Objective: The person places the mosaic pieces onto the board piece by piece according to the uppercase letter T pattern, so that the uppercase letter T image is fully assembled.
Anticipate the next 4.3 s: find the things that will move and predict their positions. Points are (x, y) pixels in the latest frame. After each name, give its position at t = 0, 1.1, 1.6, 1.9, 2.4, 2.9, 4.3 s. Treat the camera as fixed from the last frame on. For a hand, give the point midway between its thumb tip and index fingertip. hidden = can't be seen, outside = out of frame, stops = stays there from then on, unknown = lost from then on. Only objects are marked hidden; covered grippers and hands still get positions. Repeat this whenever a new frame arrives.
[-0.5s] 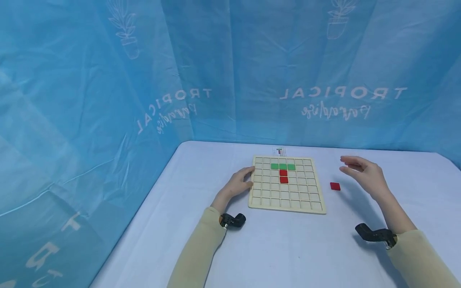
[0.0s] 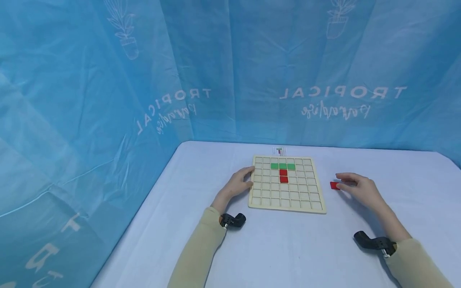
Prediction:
red square mosaic tile: (335, 186) (334, 166) (303, 164) (289, 168) (285, 178) (284, 185) (283, 187)
right hand: (331, 179) (328, 164) (299, 163) (285, 166) (281, 175) (279, 182) (279, 185)

